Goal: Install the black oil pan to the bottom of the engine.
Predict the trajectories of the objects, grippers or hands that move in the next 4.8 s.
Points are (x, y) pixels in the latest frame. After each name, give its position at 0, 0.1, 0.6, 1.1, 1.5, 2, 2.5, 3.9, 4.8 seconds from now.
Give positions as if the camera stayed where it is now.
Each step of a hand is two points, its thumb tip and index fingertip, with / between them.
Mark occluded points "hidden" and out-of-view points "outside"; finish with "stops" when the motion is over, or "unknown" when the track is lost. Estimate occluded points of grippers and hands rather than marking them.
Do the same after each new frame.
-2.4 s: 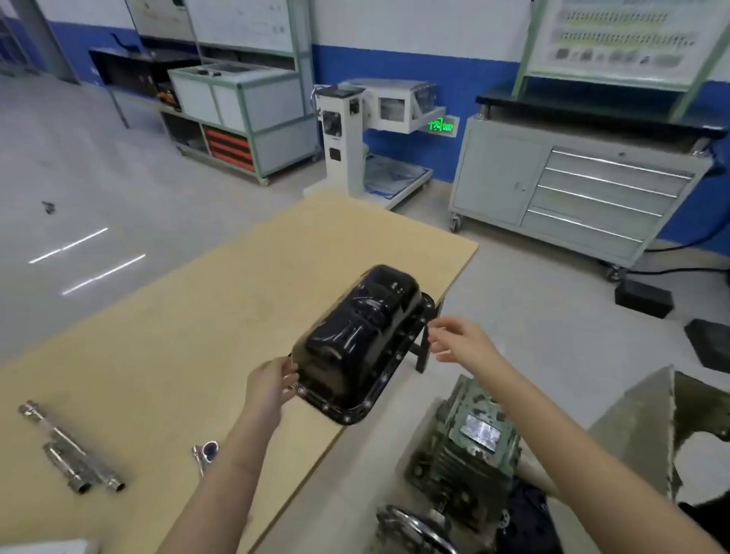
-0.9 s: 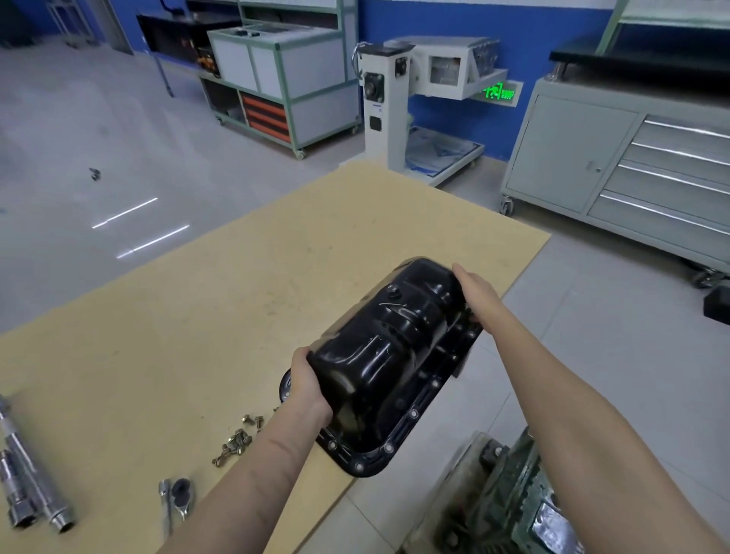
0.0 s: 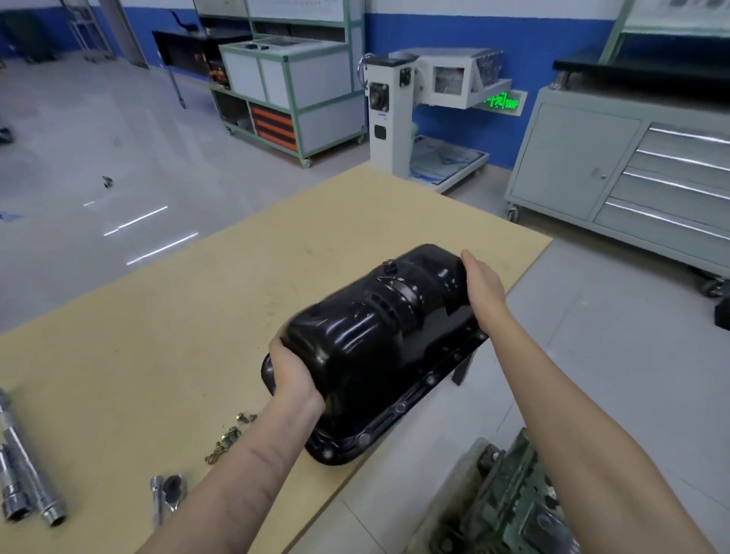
black oil pan: (379, 348) (381, 345) (379, 372) (385, 375) (387, 376) (396, 381) (427, 311) hidden hidden
left hand: (286, 331)/(323, 333) (285, 329)/(323, 329) (294, 360)/(328, 356) (297, 416)/(311, 416) (297, 415)/(303, 410) (303, 390)/(319, 396) (313, 304)/(319, 317) unknown
right hand: (465, 251)/(456, 262) (471, 246)/(461, 262) (479, 278)/(461, 285) (473, 295)/(468, 310) (481, 325)/(481, 328) (495, 335)/(504, 338) (581, 255)/(590, 267) unknown

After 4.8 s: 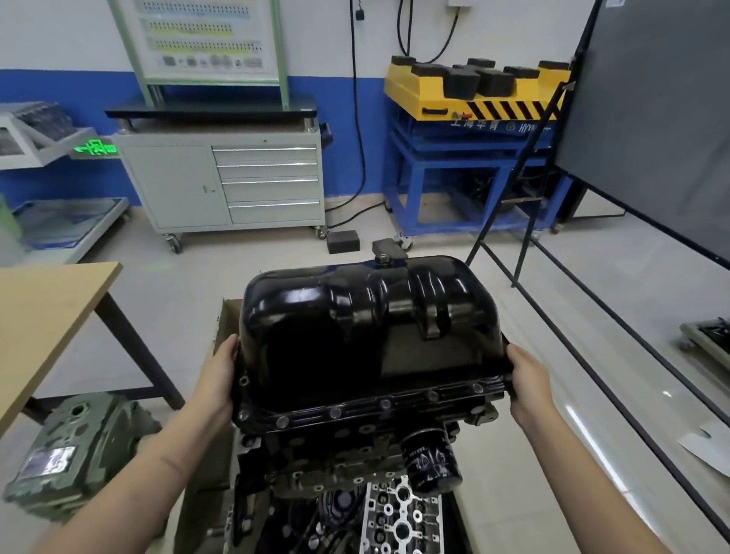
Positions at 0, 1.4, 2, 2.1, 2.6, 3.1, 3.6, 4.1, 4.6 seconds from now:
black oil pan: (372, 343) (387, 332) stops
left hand: (243, 334)/(263, 341) (250, 328)/(269, 328) stops
right hand: (504, 355)/(510, 363) (502, 350)/(499, 348) (500, 344)/(498, 340) (501, 343)/(498, 338) (502, 342)/(497, 340) (503, 347)/(501, 341) (502, 345)/(500, 345) (505, 348)/(500, 344) (506, 349)/(504, 351)

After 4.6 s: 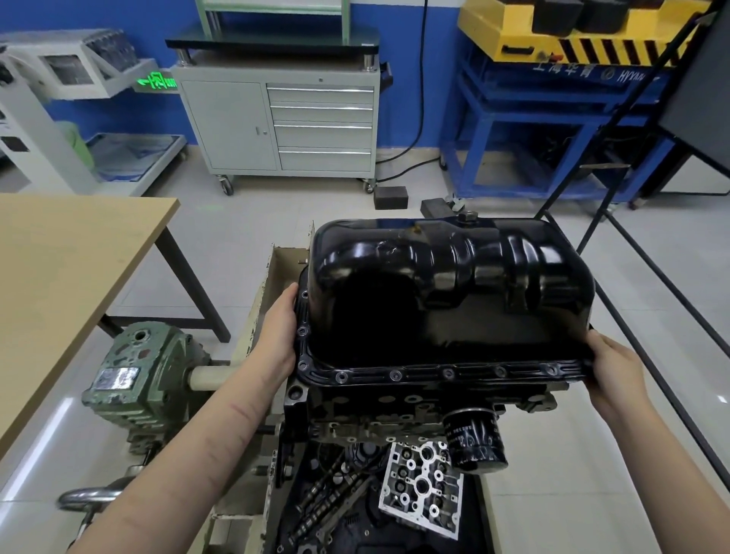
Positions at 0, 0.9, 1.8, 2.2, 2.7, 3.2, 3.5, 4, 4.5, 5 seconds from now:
right hand: (578, 337)/(577, 339) (580, 340)/(596, 349) (584, 340)/(591, 350) (583, 342)/(592, 352) (585, 344)/(593, 354) (585, 346)/(596, 353) (585, 347)/(602, 355) (584, 342)/(598, 353) stops

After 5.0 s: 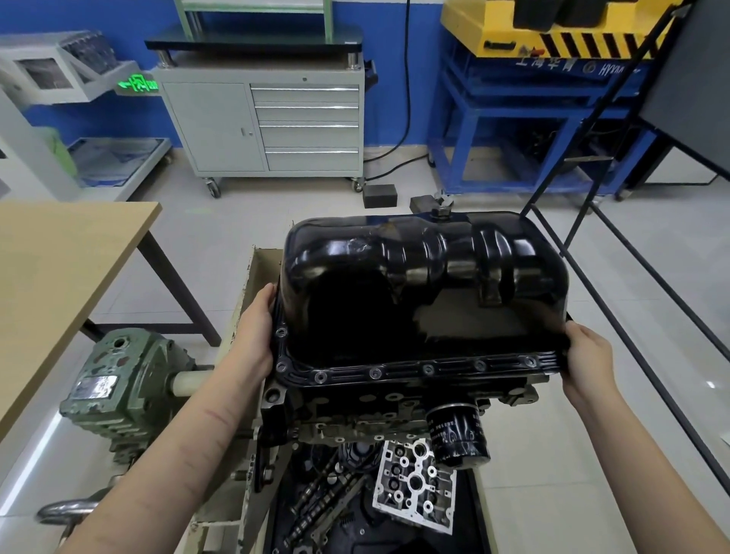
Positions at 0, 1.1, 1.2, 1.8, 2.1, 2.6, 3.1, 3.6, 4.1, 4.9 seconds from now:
left hand: (279, 285)/(292, 292) (292, 342)/(287, 303) (313, 392)/(294, 329) (317, 387)/(292, 336) (323, 380)/(293, 333) (319, 388)/(292, 331) (315, 384)/(292, 340) (307, 400)/(286, 375) (306, 402)/(288, 381) (311, 388)/(291, 363)
right hand: (560, 334)/(572, 341) (567, 343)/(576, 325) (535, 374)/(545, 355) (521, 367)/(545, 370) (526, 381)/(545, 374) (531, 387)/(553, 380) (531, 382)/(551, 376) (525, 356)/(548, 371) (526, 356)/(550, 370) (499, 372)/(517, 370)

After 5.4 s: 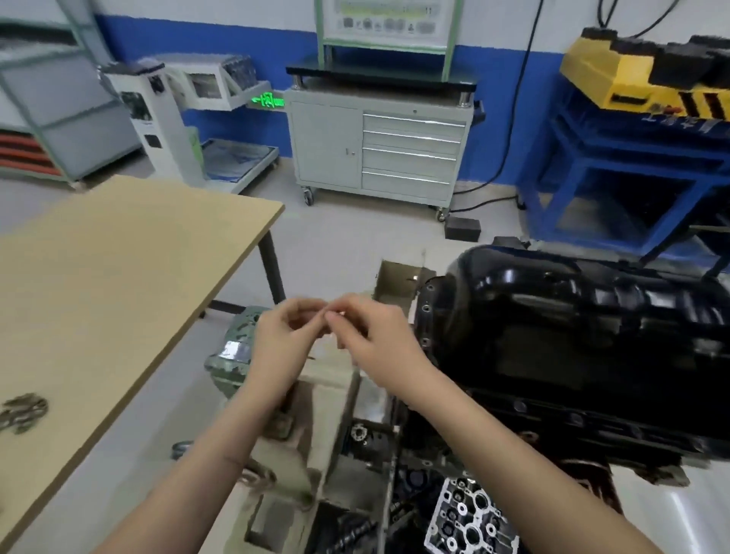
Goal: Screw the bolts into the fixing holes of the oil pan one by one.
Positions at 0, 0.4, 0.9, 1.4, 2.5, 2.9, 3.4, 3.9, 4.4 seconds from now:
bunch of metal bolts: (22, 414) (22, 414) (22, 414) (19, 415) (44, 366) outside (9, 285) (207, 264) (398, 310)
left hand: (332, 310)/(336, 307) (39, 379)/(44, 374) outside outside/(3, 408) outside outside (24, 270)/outside (220, 238)/(212, 227) (414, 282)/(426, 276)
right hand: (325, 315)/(318, 321) (63, 349)/(63, 358) (26, 423)/(54, 383) (0, 431)/(7, 391) (31, 365)/(27, 371) outside (18, 221)/outside (182, 234)/(184, 227) (403, 280)/(389, 269)

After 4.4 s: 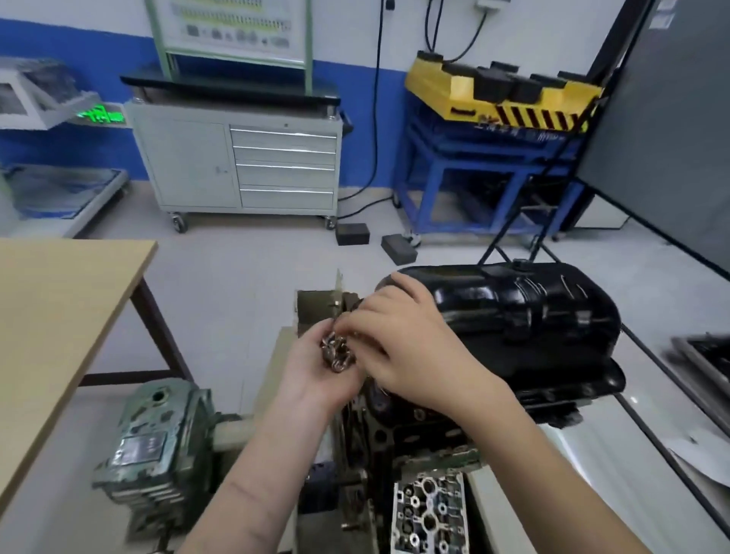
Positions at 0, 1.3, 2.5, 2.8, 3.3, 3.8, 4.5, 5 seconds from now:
bunch of metal bolts: (336, 352) (360, 396) (362, 395) (362, 393) (363, 393) (366, 394) (369, 394) (376, 397)
left hand: (346, 319)/(359, 312) (363, 363)/(369, 376) (368, 362)/(373, 373) (367, 361)/(374, 373) (367, 361)/(374, 372) (369, 361)/(377, 372) (373, 361)/(382, 372) (374, 360)/(401, 366)
right hand: (345, 328)/(325, 317) (412, 448)/(434, 429) (408, 399)/(410, 387) (417, 399)/(408, 385) (418, 398)/(406, 391) (412, 428)/(429, 416) (409, 394)/(420, 390) (379, 415)/(384, 392)

